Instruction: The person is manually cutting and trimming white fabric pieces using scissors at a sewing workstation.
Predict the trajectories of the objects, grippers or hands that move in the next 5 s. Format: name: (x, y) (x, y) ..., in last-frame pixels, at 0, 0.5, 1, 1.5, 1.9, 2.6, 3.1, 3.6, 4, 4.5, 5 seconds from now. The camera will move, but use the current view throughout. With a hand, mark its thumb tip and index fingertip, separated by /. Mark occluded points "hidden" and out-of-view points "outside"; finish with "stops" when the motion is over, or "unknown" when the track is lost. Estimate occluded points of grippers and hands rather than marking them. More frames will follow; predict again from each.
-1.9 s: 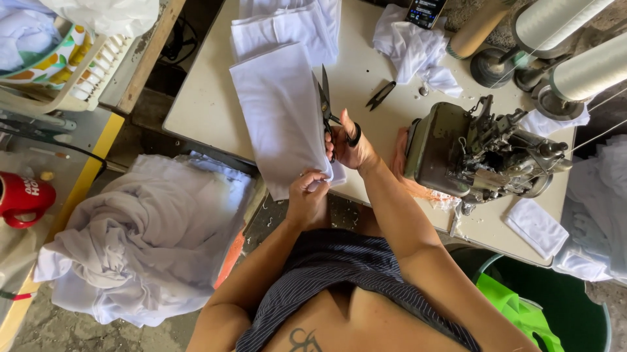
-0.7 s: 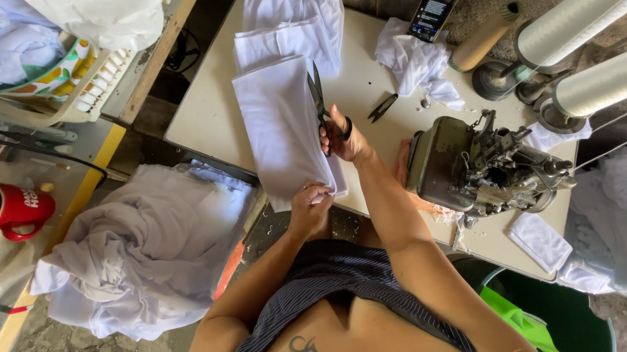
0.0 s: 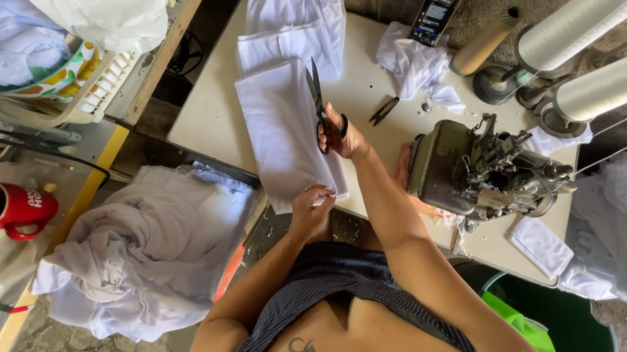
large black scissors: (320, 108) (329, 99) (374, 231) (366, 249) (371, 246) (365, 237) (356, 230) (348, 214) (346, 195) stops
folded white fabric piece: (286, 133) (287, 134) (291, 139) (293, 138) (295, 139) (294, 142) (295, 143) (292, 142) (289, 137) stops
left hand: (335, 198)/(335, 195) (337, 198)/(336, 194) (340, 191)/(338, 189) (344, 192)/(341, 190) (342, 192)/(340, 190) (345, 196)/(343, 194) (342, 195)/(340, 198) (336, 197)/(332, 200) (335, 198)/(329, 197) (329, 195)/(322, 193) (331, 198)/(324, 195)
right hand: (327, 101)/(318, 130) (323, 100)/(329, 123) (384, 241)/(373, 261) (378, 261)/(367, 281) (377, 253)/(367, 274) (379, 246)/(362, 266) (364, 240)/(356, 260) (361, 219)/(349, 241) (354, 198)/(347, 221) (356, 185)/(339, 213) (355, 187)/(339, 216)

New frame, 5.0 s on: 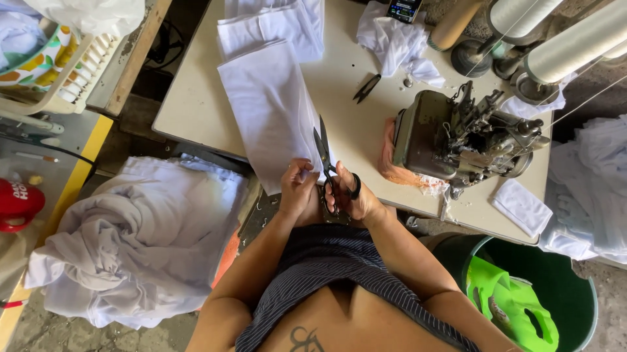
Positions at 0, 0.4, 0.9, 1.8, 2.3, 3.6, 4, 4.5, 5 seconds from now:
large black scissors: (327, 166) (323, 145) (318, 126) (295, 86) (286, 68) (360, 187) (375, 240) (376, 189) (362, 151)
left hand: (318, 173)/(311, 170) (315, 176)/(310, 173) (317, 175)/(308, 174) (311, 176)/(303, 176) (312, 176)/(305, 175) (305, 164)/(314, 168) (327, 176)/(324, 166) (310, 168)/(309, 158) (285, 146)/(280, 127)
right hand: (340, 158)/(327, 189) (328, 147)/(325, 172) (328, 128)/(320, 155) (315, 91)/(304, 121) (303, 75)/(294, 107) (356, 192)/(360, 211) (367, 230)/(362, 248) (363, 192)/(375, 189) (351, 161)/(362, 157)

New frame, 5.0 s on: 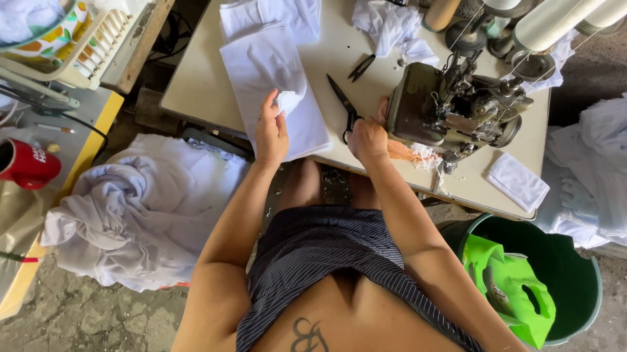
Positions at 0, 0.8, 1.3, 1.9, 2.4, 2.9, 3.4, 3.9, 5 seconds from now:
large black scissors: (349, 109) (308, 86) stops
folded white fabric piece: (266, 83) (261, 85) (286, 164) (272, 87) (282, 128) (290, 127) (290, 124) (291, 131) (285, 135)
left hand: (280, 113)/(274, 91) (243, 118)/(242, 110) (207, 95)/(201, 116) (242, 138)/(236, 142) (258, 160)/(252, 171) (255, 117)/(252, 119) (259, 107)/(239, 91) (302, 106)/(299, 97) (252, 131)/(252, 130)
right hand: (346, 134)/(358, 131) (305, 91)/(303, 90) (339, 77)/(351, 77) (358, 111)/(347, 105) (334, 144)/(333, 138) (309, 99)/(314, 90) (304, 93)/(315, 85) (307, 126)/(321, 113) (327, 98)/(332, 63)

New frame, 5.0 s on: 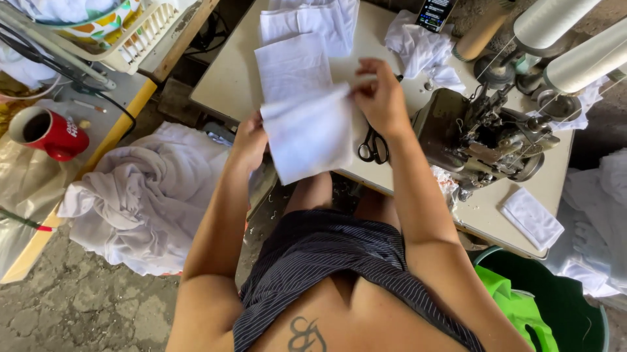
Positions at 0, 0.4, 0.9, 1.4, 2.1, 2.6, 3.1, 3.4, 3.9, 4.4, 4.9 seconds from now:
large black scissors: (371, 140) (371, 140) (371, 140) (379, 117) (393, 204) (388, 211) (372, 208) (366, 195) (362, 176) (358, 172) (355, 163)
left hand: (276, 124)/(276, 124) (275, 122)/(268, 127) (279, 140)/(279, 147) (322, 116)/(309, 97) (341, 163)/(340, 154) (338, 154)/(335, 152) (336, 153)/(335, 152) (336, 153)/(335, 152) (343, 160)/(334, 135) (337, 155)/(335, 127) (338, 160)/(336, 133)
right hand: (353, 102)/(363, 68) (309, 144)/(321, 117) (339, 139)/(346, 134) (369, 152)/(380, 146) (370, 223)/(372, 226) (390, 216)/(365, 234) (374, 210)/(356, 229) (366, 193)/(346, 214) (368, 181)/(347, 202) (362, 184)/(353, 204) (364, 171)/(348, 193)

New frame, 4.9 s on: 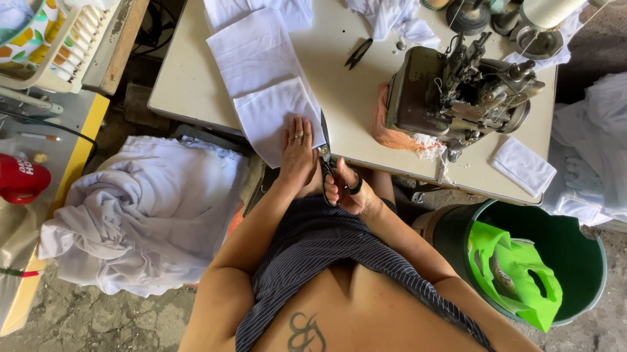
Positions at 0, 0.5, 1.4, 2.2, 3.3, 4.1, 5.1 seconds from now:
large black scissors: (327, 156) (328, 155) (324, 137) (324, 123) (336, 88) stops
folded white fabric piece: (277, 119) (281, 124) (283, 125) (284, 123) (284, 102) (287, 124) (299, 121)
left hand: (315, 147)/(307, 119) (319, 157)/(311, 129) (316, 156)/(311, 131) (313, 152)/(311, 133) (246, 128)/(254, 116) (250, 116)/(250, 128) (286, 116)/(280, 105)
right hand: (343, 157)/(330, 181) (343, 150)/(328, 174) (338, 135)/(318, 161) (331, 119)/(327, 142) (331, 117)/(319, 110) (314, 104)/(324, 108) outside

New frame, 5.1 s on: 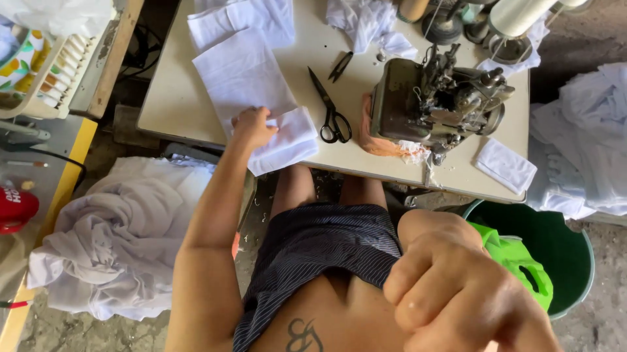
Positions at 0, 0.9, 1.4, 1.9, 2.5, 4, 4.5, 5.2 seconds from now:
large black scissors: (329, 108) (327, 105) (358, 166) (354, 183) (347, 167) (358, 177) (359, 167) (373, 169)
folded white fabric piece: (288, 132) (296, 121) (285, 96) (279, 89) (284, 100) (311, 109) (313, 112) (326, 117)
left hand: (275, 128)/(269, 118) (276, 121)/(273, 87) (276, 110)/(258, 70) (277, 113)/(245, 62) (287, 134)/(256, 71) (314, 139)/(276, 83) (312, 136)/(285, 81) (324, 145)/(304, 93)
right hand: (459, 348)/outside (333, 130)/(337, 119) (388, 182)/(355, 189) (400, 212)/(362, 224) (398, 186)/(344, 199) (383, 219)/(355, 218) (380, 210)/(357, 220) (415, 215)/(349, 212)

